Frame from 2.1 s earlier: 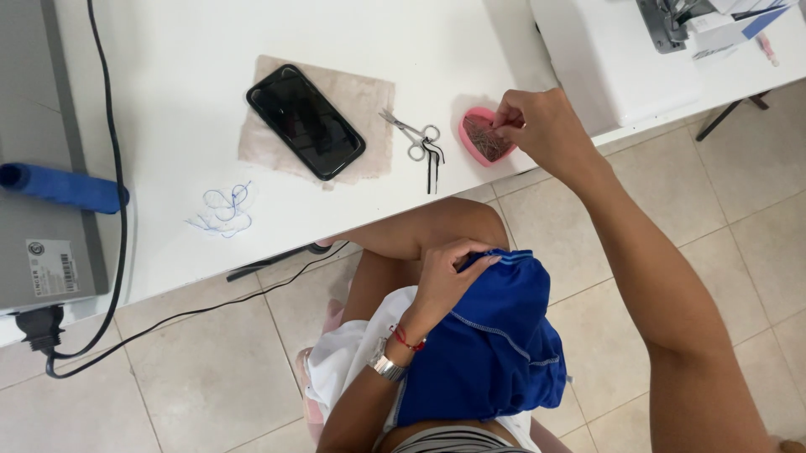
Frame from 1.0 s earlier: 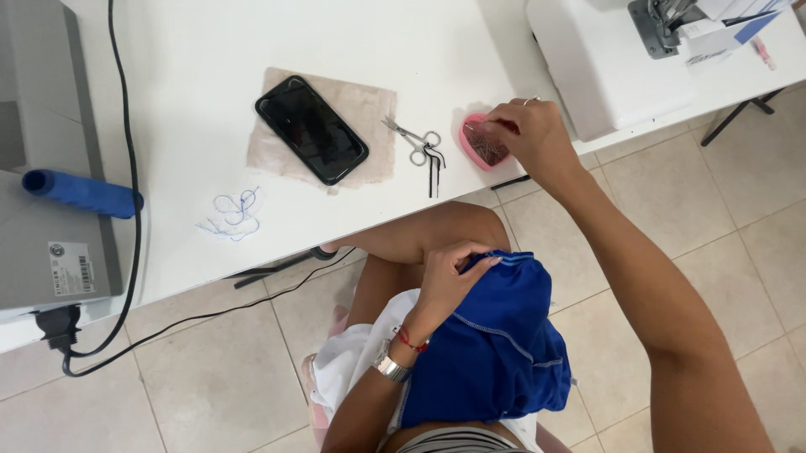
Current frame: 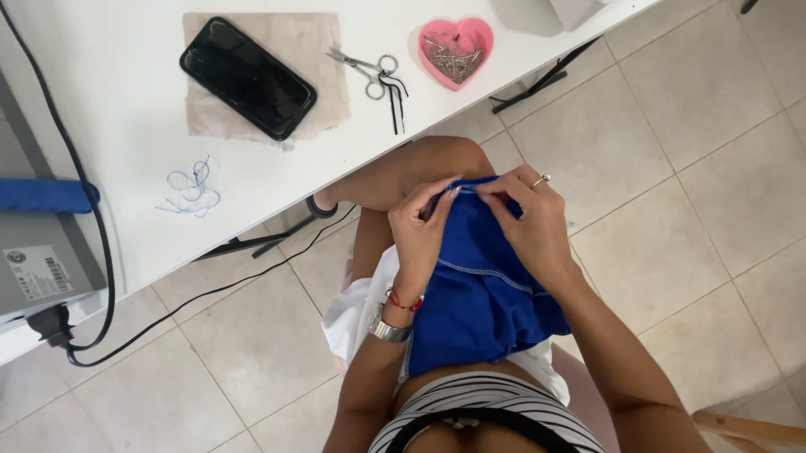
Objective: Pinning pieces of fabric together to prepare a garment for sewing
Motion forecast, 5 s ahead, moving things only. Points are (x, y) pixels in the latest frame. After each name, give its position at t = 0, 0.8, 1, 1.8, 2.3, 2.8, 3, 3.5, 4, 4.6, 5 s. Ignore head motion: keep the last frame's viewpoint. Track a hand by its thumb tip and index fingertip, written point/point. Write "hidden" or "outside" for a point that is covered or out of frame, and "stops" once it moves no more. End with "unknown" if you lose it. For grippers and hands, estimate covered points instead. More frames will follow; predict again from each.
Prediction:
blue and white garment: (469, 292) (467, 296) (468, 297) (466, 296) (463, 291) (456, 281) (451, 277) (453, 278) (453, 280) (452, 285) (463, 291)
metal sewing pin: hidden hidden hidden hidden hidden hidden hidden hidden (453, 34) (513, 171) hidden
left hand: (453, 187)/(458, 174) (452, 195)/(455, 180) (454, 193)/(453, 177) (465, 213)/(458, 192) (463, 197)/(460, 203) (444, 183)/(463, 185) (422, 181)/(436, 203) (433, 206)/(403, 232) (434, 216)/(403, 238) (426, 249)/(424, 247) (447, 248)/(446, 246)
right hand: (483, 193)/(480, 189) (475, 197)/(477, 197) (475, 199)/(476, 197) (465, 202)/(468, 192) (469, 185)/(474, 175) (449, 67)/(454, 48) (455, 70)/(460, 59) (457, 50)/(463, 41) (458, 31)/(458, 39) (513, 168)/(526, 157) (507, 205)/(519, 197)

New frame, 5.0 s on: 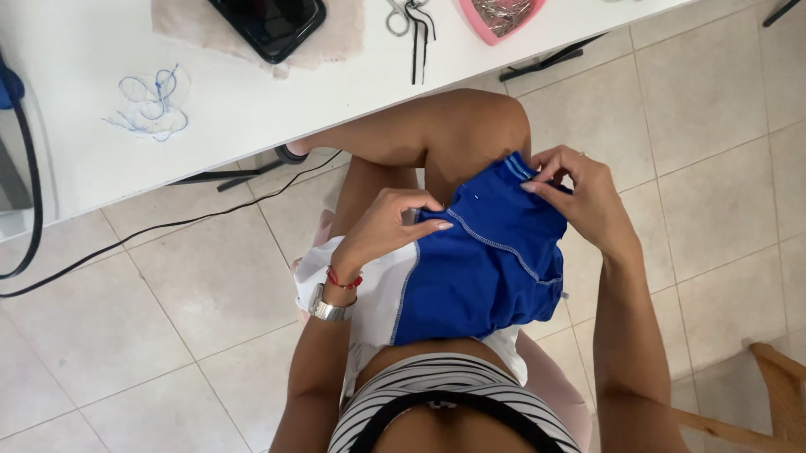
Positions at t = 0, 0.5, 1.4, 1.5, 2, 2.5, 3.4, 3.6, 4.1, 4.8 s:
blue and white garment: (456, 271) (473, 250) (461, 244) (461, 245) (455, 245) (460, 247) (467, 257) (465, 260) (458, 262) (456, 255)
left hand: (448, 223)/(447, 220) (475, 191)/(469, 178) (459, 200)/(448, 187) (456, 199)/(448, 187) (456, 202)/(450, 189) (453, 188)/(452, 182) (450, 189)/(454, 181) (454, 194)/(456, 189) (442, 188)/(441, 182) (441, 189)/(440, 185)
right hand: (520, 187)/(533, 181) (558, 133)/(573, 137) (511, 167)/(531, 176) (465, 197)/(479, 200) (458, 191)/(466, 196) (456, 209)/(460, 206) (446, 213)/(467, 204) (448, 210)/(470, 203) (444, 211)/(465, 211) (439, 216)/(461, 213)

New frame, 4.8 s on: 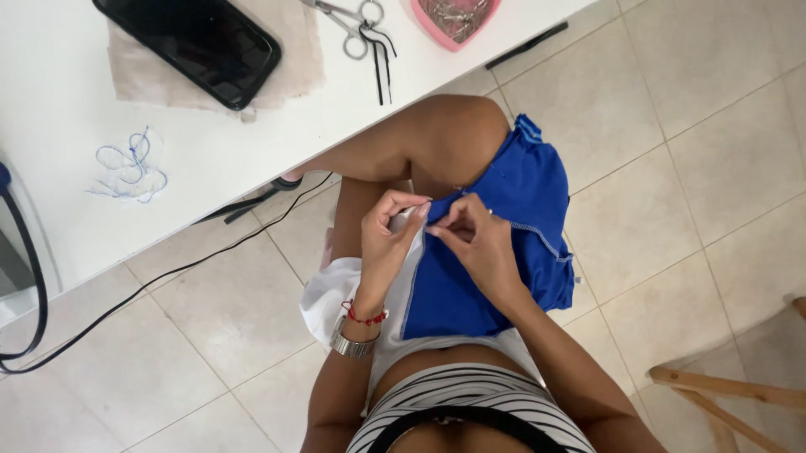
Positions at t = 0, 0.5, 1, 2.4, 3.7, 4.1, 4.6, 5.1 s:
left hand: (428, 205)/(426, 200) (448, 201)/(440, 201) (447, 210)/(446, 204) (446, 209)/(445, 207) (456, 208)/(456, 203) (458, 208)/(460, 204) (450, 204)/(452, 200) (455, 208)/(453, 199)
right hand: (431, 231)/(453, 224) (446, 17)/(456, 4) (444, 13)/(445, 14) outside/(556, 449) (465, 221)/(471, 222) (464, 219)/(470, 218) (454, 223)/(461, 223) (456, 221)/(466, 221)

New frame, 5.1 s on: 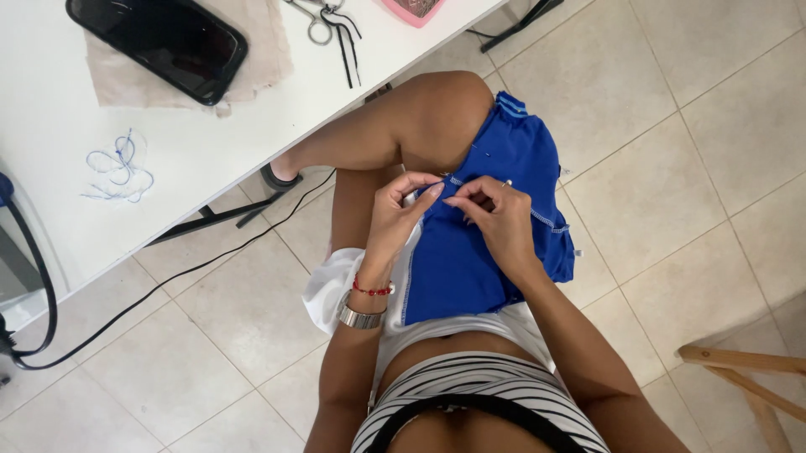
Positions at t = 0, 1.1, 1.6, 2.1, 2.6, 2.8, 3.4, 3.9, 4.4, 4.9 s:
blue and white garment: (458, 252) (470, 302) (613, 423) (448, 281) (436, 249) (438, 249) (438, 247) (439, 249) (438, 250) (435, 256)
left hand: (443, 186)/(442, 177) (445, 292)/(437, 283) (380, 402)/(381, 407) (298, 312)/(292, 299) (436, 189)/(411, 170) (442, 180)/(414, 176) (442, 179)/(412, 178) (443, 181)/(423, 190) (432, 173)/(413, 180) (438, 175)/(413, 174)
right hand: (446, 199)/(456, 198) (571, 281)/(580, 260) unknown

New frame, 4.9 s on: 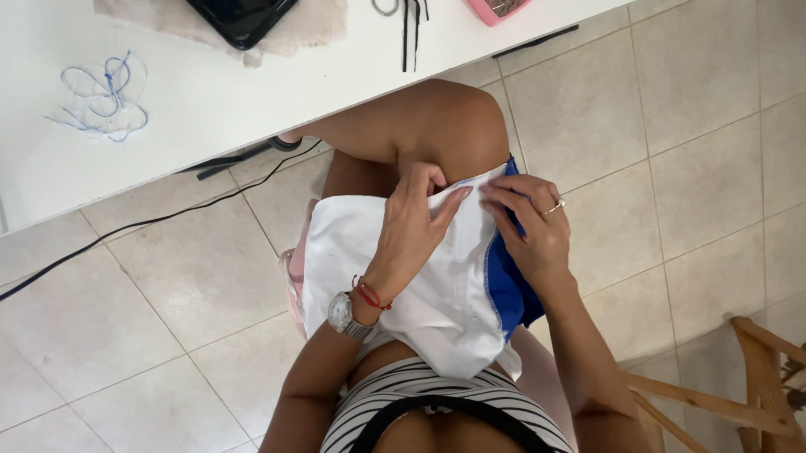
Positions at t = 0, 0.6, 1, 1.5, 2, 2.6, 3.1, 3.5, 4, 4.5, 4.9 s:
metal sewing pin: hidden hidden hidden outside (499, 115) (454, 211) (453, 210) (443, 213) (439, 215) hidden hidden
left hand: (467, 190)/(440, 183) (458, 193)/(450, 196) (451, 191)/(445, 194) (451, 193)/(444, 194) (448, 197)/(446, 191) (452, 199)/(452, 193) (457, 209)/(457, 205) (450, 200)/(448, 193) (440, 198)/(431, 186) (449, 205)/(445, 183) (464, 207)/(461, 184)
right hand: (485, 200)/(486, 191) outside outside outside (502, 119)/(512, 117) (455, 221)/(462, 226) (452, 219)/(457, 228) (448, 220)/(453, 223) (445, 217)/(451, 219) (456, 215)/(475, 189) (498, 196)/(511, 183)

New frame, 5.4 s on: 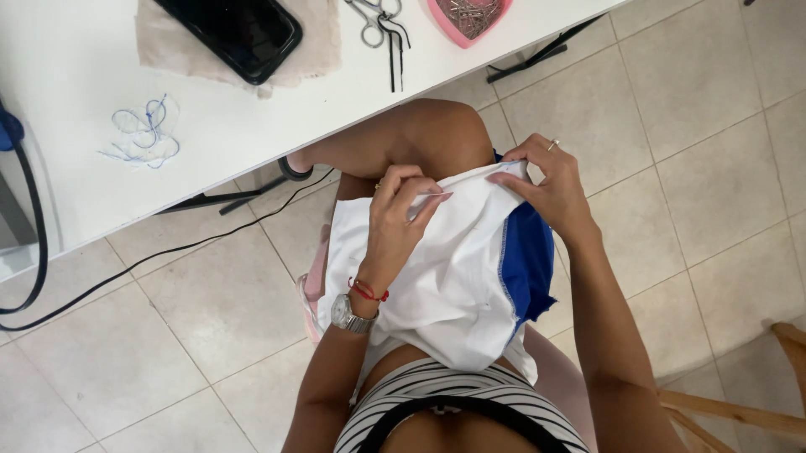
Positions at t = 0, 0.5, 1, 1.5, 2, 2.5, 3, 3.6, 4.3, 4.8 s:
blue and white garment: (448, 267) (447, 267) (440, 272) (429, 271) (428, 273) (427, 275) (433, 268) (441, 271) stops
metal sewing pin: hidden hidden hidden hidden outside outside (489, 125) (452, 204) (443, 205) hidden
left hand: (444, 189)/(439, 189) (440, 187)/(422, 198) (436, 189)/(429, 200) (435, 191)/(426, 193) (440, 198)/(426, 197) (439, 197)/(427, 197) (440, 191)/(439, 195) (440, 188)/(442, 187) (439, 192)/(433, 189) (447, 202)/(442, 192)
right hand: (491, 178)/(502, 165) (490, 169)/(501, 164) (505, 90)/(520, 74) (468, 17)/(472, 4) outside outside (488, 119)/(498, 122) (456, 211)/(466, 214) (445, 209)/(454, 209) (446, 219)/(460, 169)

